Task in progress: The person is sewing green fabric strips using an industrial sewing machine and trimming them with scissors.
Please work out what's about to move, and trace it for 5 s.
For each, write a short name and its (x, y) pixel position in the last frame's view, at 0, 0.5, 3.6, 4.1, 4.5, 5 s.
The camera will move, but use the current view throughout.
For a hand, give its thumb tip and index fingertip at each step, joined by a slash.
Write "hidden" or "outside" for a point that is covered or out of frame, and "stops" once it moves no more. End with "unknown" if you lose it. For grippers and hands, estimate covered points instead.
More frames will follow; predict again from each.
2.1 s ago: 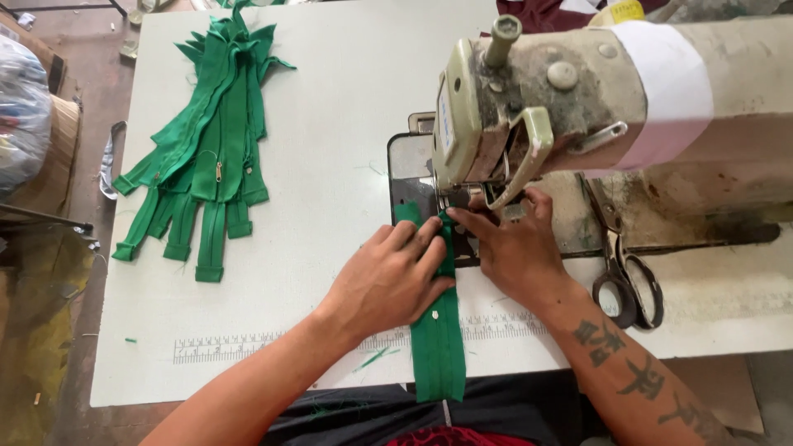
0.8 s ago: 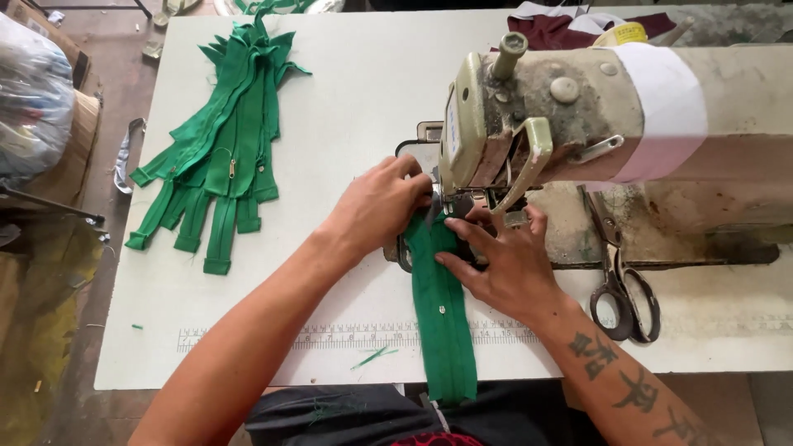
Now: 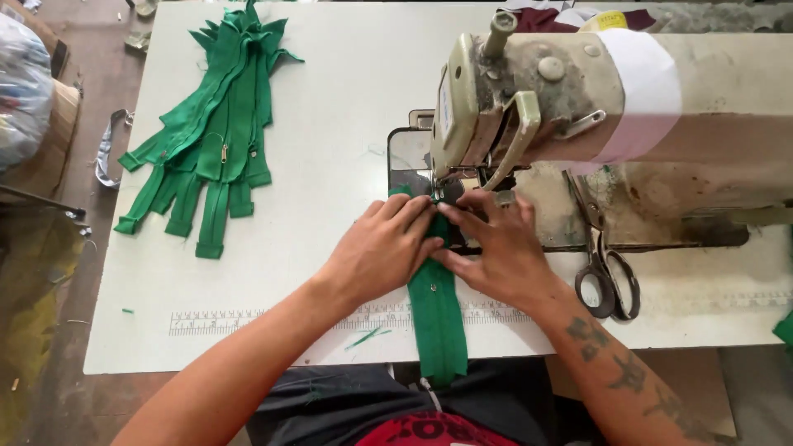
green zipper fabric strip: (432, 286) (429, 284) (414, 330) (417, 330) (418, 331) (336, 302)
large metal scissors: (596, 245) (596, 245) hidden hidden (474, 377) (568, 398)
left hand: (436, 241)/(434, 208) (435, 252)/(432, 212) (433, 341)/(396, 292) (429, 338)/(394, 290) (430, 341)/(398, 290) (330, 348)/(363, 320)
right hand: (439, 250)/(444, 209) (680, 241)/(707, 223) unknown

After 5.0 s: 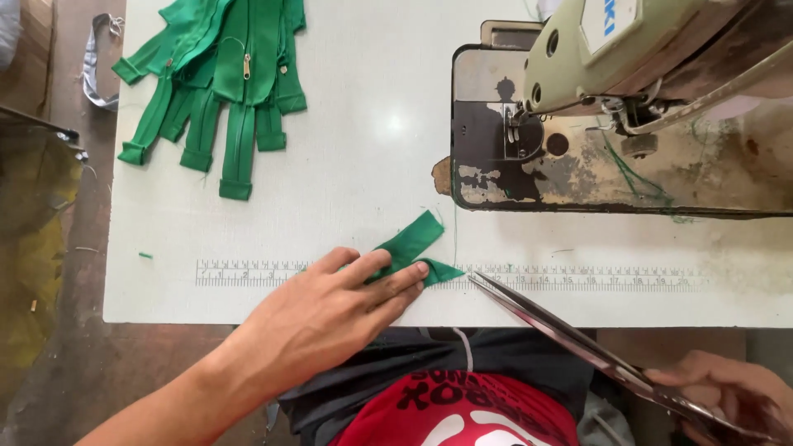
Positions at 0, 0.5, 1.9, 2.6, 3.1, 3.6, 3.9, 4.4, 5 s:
green zipper fabric strip: (387, 260) (385, 256) (471, 78) (481, 76) (482, 74) (481, 72) (481, 72) (475, 67) (485, 55)
large metal scissors: (619, 369) (663, 325) (734, 217) stops
left hand: (379, 311)/(418, 282) (370, 301)/(415, 284) (470, 160)/(493, 127) (464, 189)/(484, 166) (474, 184)/(477, 174) (479, 184)/(476, 173) (478, 181)/(477, 171) (477, 176)/(494, 142) (490, 176)/(502, 129)
right hand: (689, 403)/(649, 370) (716, 397)/(685, 325) (599, 146)/(608, 132) (473, 214)/(491, 191) (495, 184)/(495, 175) (538, 186)/(528, 166) (502, 226)/(498, 198) (490, 239)/(501, 185) (476, 247)/(497, 195)

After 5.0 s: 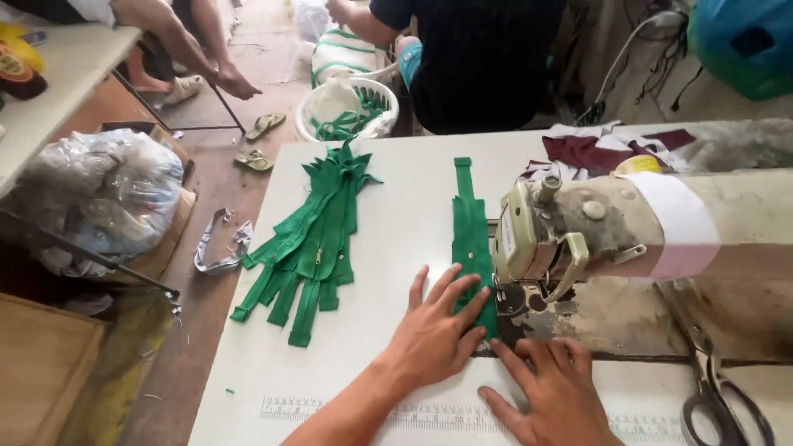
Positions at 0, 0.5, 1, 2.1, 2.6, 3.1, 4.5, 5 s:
green zipper fabric strip: (471, 249) (471, 251) (472, 252) (477, 226) (475, 227) (473, 226) (481, 211) (467, 196)
left hand: (484, 331)/(489, 296) (480, 331)/(476, 330) (481, 331)/(478, 332) (490, 294)/(489, 258) (491, 294)/(490, 258) (487, 295)/(487, 257) (489, 281)/(506, 246) (485, 259)/(489, 233)
right hand: (485, 392)/(496, 346) (483, 389)/(494, 341) (486, 385)/(489, 343) (489, 358)/(501, 305) (530, 320)/(519, 295) (553, 308)/(567, 295) unknown

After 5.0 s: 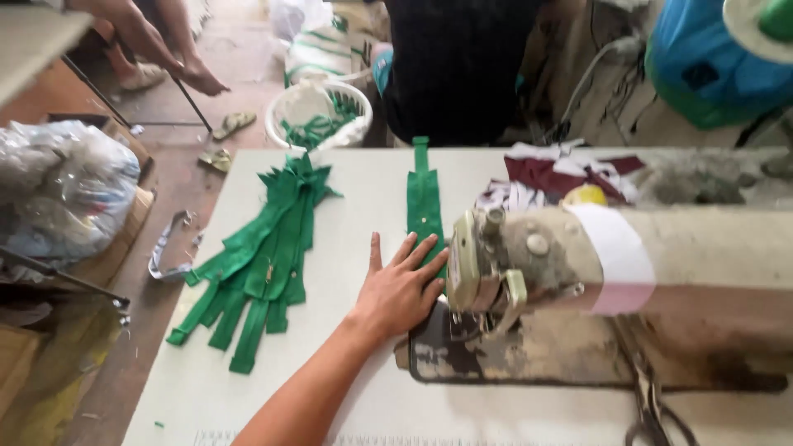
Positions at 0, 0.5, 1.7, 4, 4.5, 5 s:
green zipper fabric strip: (424, 218) (378, 270) (341, 333) (294, 273) stops
large metal scissors: (647, 394) hidden outside (619, 405) stops
left hand: (439, 282)/(445, 255) (405, 337)/(412, 299) (375, 445)/(384, 412) (343, 375)/(353, 341) outside outside

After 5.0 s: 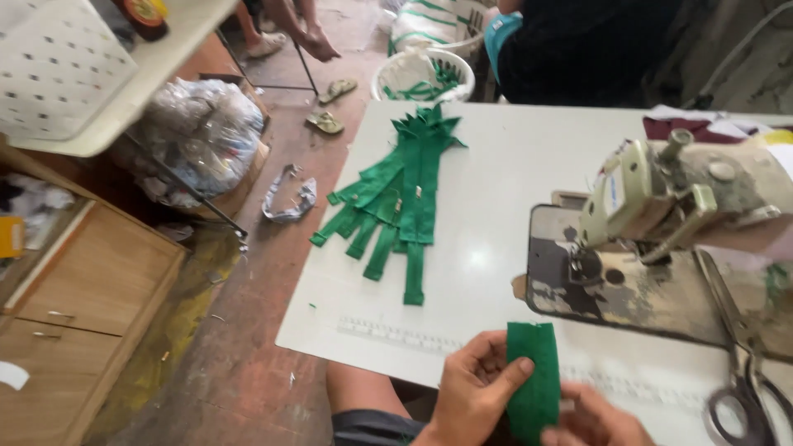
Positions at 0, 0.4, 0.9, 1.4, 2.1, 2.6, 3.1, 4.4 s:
green zipper fabric strip: (534, 384) (547, 385) (547, 392) (551, 372) (554, 363) (565, 367) (558, 373) (567, 362)
left hand: (529, 361)/(526, 343) (558, 383)/(550, 351) (547, 344)/(545, 346) (567, 338)/(562, 306) (574, 322)/(567, 298) (572, 337)/(582, 298) (571, 340)/(577, 301) (576, 348)/(575, 293)

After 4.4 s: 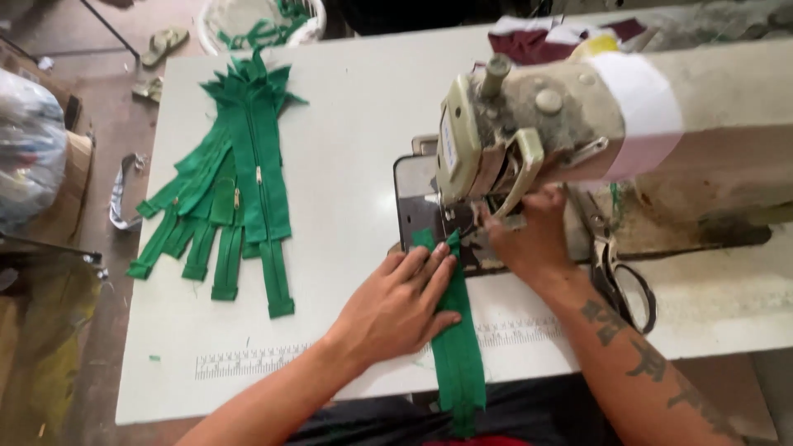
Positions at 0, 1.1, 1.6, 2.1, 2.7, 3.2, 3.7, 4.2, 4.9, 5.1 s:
green zipper fabric strip: (457, 337) (454, 310) hidden hidden (445, 273) (435, 317) (451, 331) (452, 330) (460, 337) (459, 333)
right hand: (478, 214)/(494, 222) (466, 263)/(460, 234) unknown

